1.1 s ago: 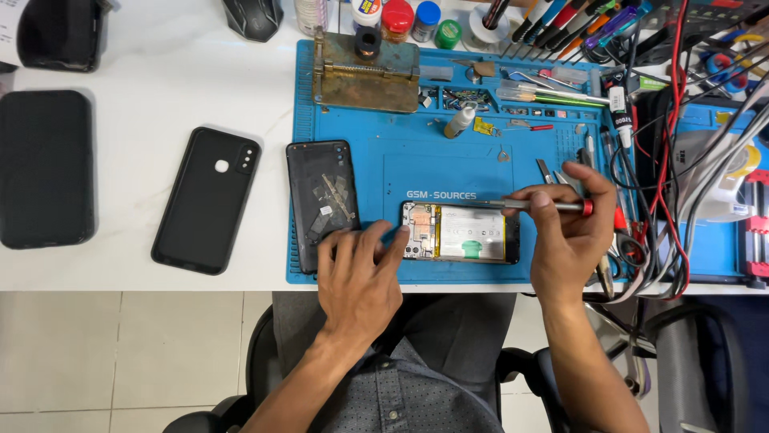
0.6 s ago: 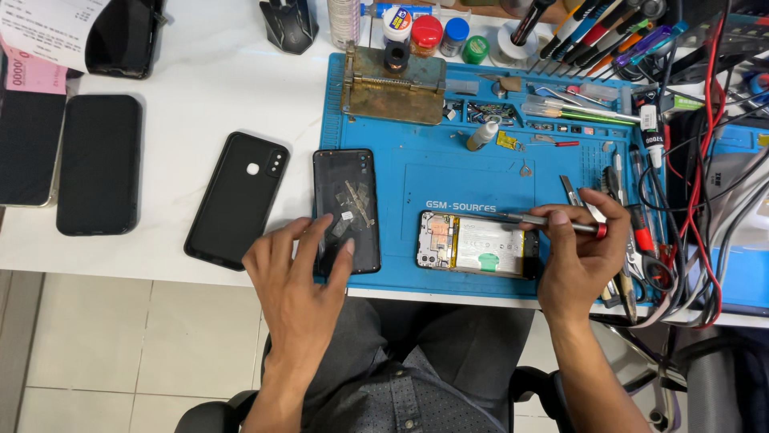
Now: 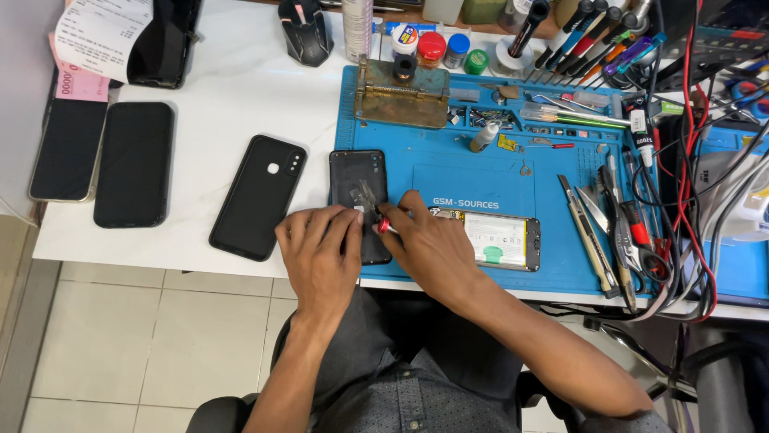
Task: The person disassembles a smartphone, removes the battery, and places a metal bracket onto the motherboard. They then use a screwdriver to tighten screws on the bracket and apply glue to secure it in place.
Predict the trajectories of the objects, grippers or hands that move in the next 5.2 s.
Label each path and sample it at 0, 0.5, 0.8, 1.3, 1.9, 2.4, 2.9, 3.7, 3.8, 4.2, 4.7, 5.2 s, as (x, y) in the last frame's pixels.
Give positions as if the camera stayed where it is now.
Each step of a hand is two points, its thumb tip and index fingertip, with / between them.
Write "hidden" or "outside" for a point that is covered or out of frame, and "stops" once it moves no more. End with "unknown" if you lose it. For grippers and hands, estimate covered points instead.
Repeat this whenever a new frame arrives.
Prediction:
silver precision screwdriver with red cap: (380, 221) (383, 195) (400, 178) (490, 174) (498, 211) (477, 199) (470, 196) (469, 198) (470, 198) (478, 188) (536, 176) (469, 169)
left hand: (359, 211)/(356, 210) (354, 217)/(354, 211) (354, 218)/(355, 213) (359, 222)/(354, 212) (425, 259)/(438, 250) (426, 259)/(440, 252) (452, 258)/(455, 240) (464, 266)/(462, 234) (465, 269)/(462, 235) (466, 267)/(459, 233) (468, 266)/(460, 233) (464, 262)/(454, 238)
right hand: (389, 229)/(386, 209) (392, 200)/(393, 199) (412, 174)/(411, 176) (486, 176)/(488, 175) (475, 223)/(486, 243) (458, 218)/(460, 232) (455, 215)/(462, 228) (454, 215)/(464, 226) (455, 214)/(463, 226) (469, 199)/(474, 210) (551, 157)/(522, 129) (457, 168)/(497, 121)

